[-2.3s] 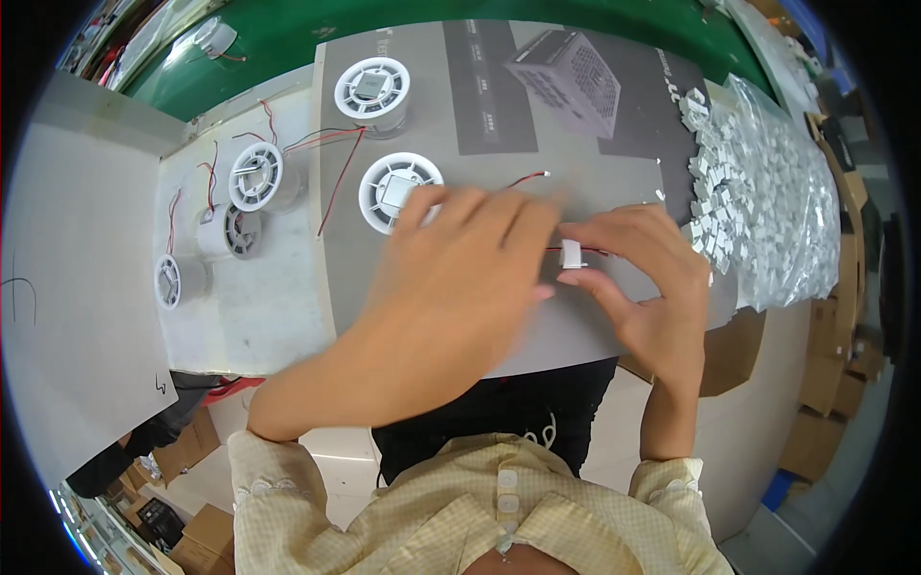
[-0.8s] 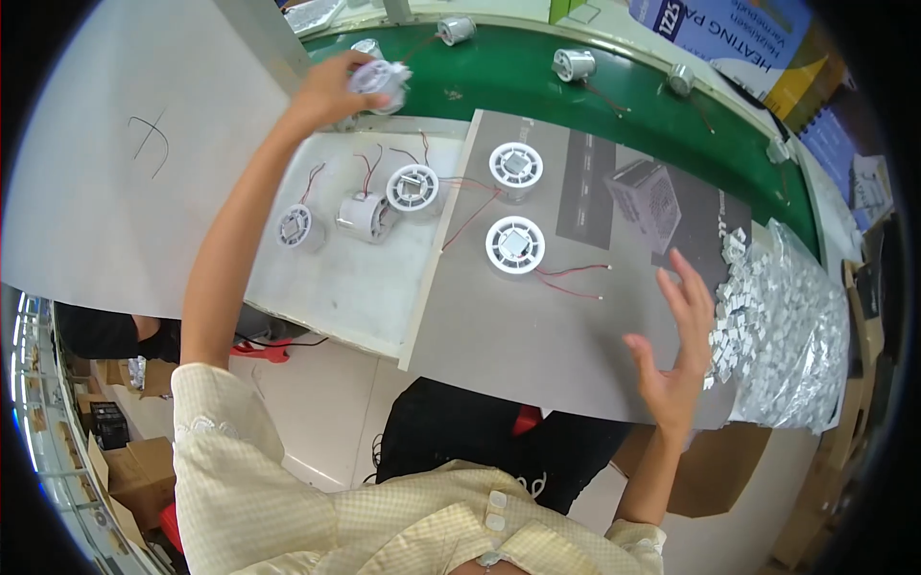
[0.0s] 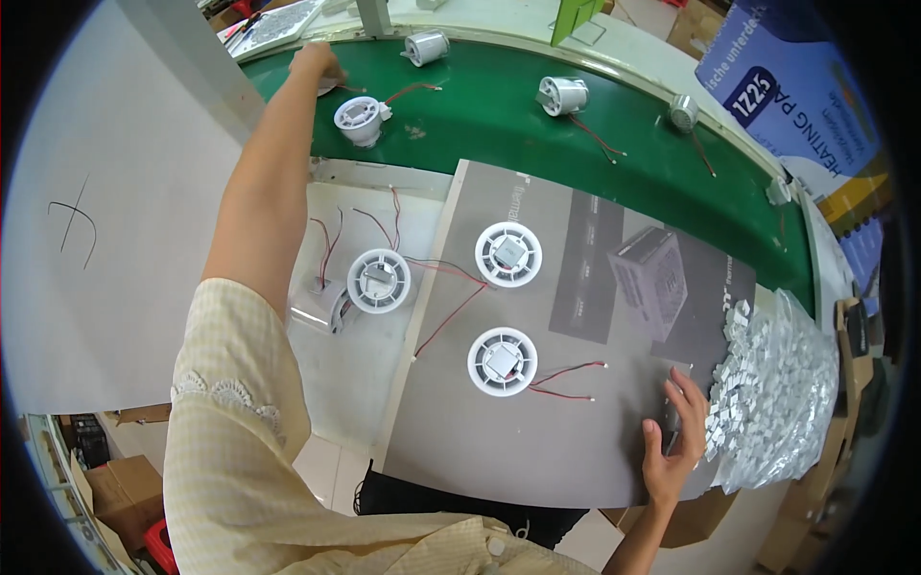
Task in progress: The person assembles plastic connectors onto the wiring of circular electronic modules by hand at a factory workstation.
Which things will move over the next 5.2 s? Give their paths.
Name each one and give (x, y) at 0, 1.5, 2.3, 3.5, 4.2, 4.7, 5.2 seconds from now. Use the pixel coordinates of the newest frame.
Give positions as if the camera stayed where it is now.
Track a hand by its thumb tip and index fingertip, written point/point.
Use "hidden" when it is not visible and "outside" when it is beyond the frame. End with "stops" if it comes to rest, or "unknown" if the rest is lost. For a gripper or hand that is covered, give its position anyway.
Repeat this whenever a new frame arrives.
white round module with red wires and connector: (360, 119) hidden (361, 110) (426, 439) (408, 412) (347, 102) (301, 101)
white round module with red wires: (325, 81) (349, 379) (356, 381) stops
white round module with red wires: (426, 47) (426, 47) (426, 47) (426, 47) (426, 47) (426, 47) (362, 50)
left hand: (349, 77)/(326, 55) (370, 113)/(340, 87) (371, 83)/(372, 65) (442, 215)/(445, 100) (424, 366)/(448, 257) (368, 98)/(338, 65) (378, 47)/(347, 35)
right hand: (647, 420)/(668, 385) (362, 405)/(363, 341) (532, 465)/(562, 419) (611, 454)/(619, 432) (607, 448)/(616, 429) (602, 448)/(609, 426) (601, 458)/(607, 440)

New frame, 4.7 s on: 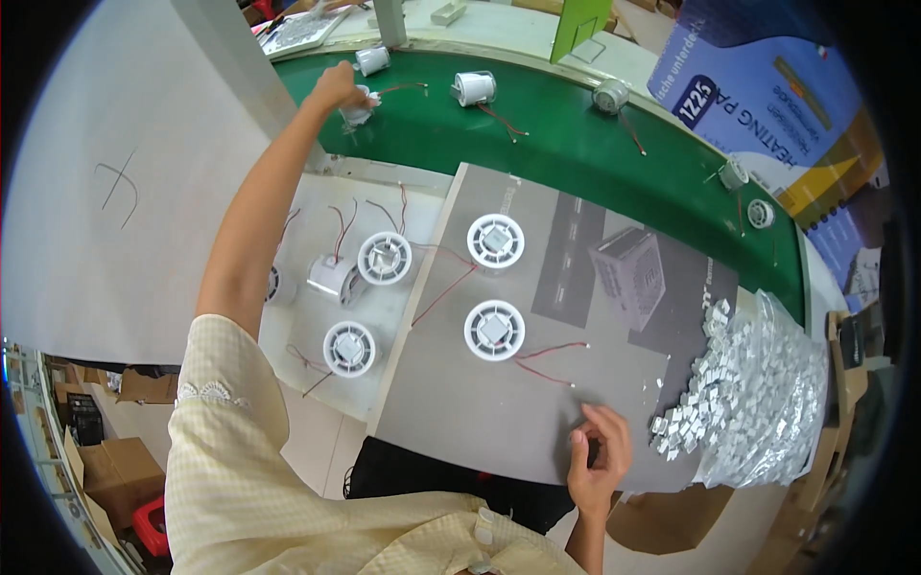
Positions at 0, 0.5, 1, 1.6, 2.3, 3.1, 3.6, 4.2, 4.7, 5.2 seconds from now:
white round module with red wires and connector: (357, 106) (314, 105) (314, 105) (314, 105) (314, 105) (314, 105) (314, 105) (314, 105) (314, 105) hidden
white round module with red wires: (373, 60) (377, 58) (537, 214) (460, 419) (455, 413) (479, 437) (460, 408) (419, 367) stops
white round module with red wires: (473, 88) (473, 88) (473, 88) (473, 88) (473, 88) (458, 67) (577, 278) (554, 283) stops
white round module with red wires: (610, 96) (610, 96) (610, 96) (610, 96) (610, 96) (610, 96) (610, 96) (610, 96) (540, 77) (517, 49)
left hand: (376, 104)/(349, 72) (387, 56)/(359, 43) (375, 200)/(433, 135) (441, 427)/(470, 399) (474, 430)/(478, 389) (495, 452)/(510, 440) (483, 427)/(480, 395) (483, 233)/(484, 198) (569, 58)/(523, 48) (531, 36)/(519, 37)
right hand: (580, 431)/(587, 409) (580, 441)/(586, 424) (579, 431)/(588, 409) (595, 448)/(601, 430) (585, 266)/(590, 228) (452, 66)/(457, 53) (598, 266)/(599, 242) (597, 288)/(603, 259) (715, 421)/(723, 402) (702, 415)/(709, 400)

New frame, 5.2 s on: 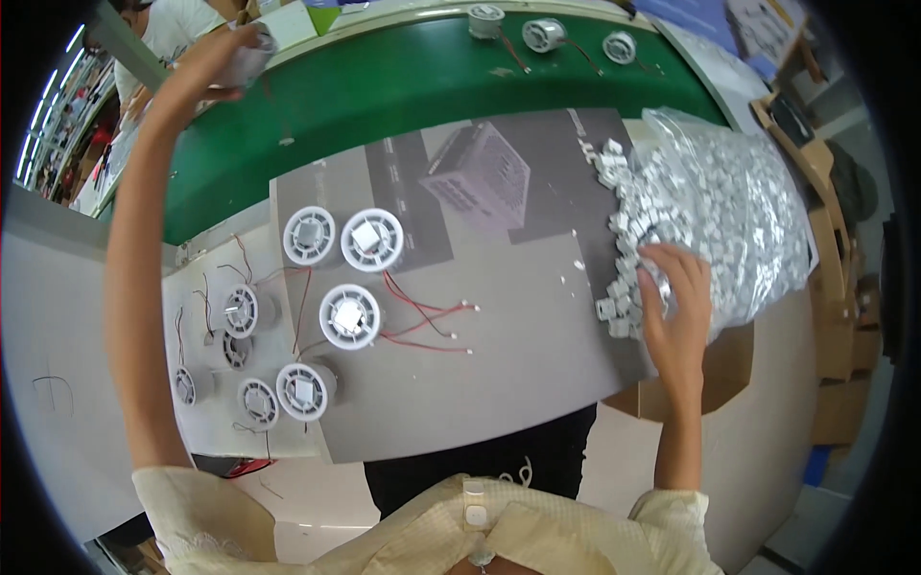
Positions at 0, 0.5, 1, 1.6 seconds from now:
white round module with red wires: (247, 57) (514, 329) (474, 349) (507, 363)
small white plastic connector: hidden hidden (559, 164) (593, 303)
left hand: (260, 35)/(263, 40) (529, 380)/(509, 325) (494, 388)/(480, 328) (510, 392)/(499, 342)
right hand: (650, 274)/(649, 255) (598, 178)/(601, 159) (561, 172)/(563, 146) (590, 315)/(585, 292)

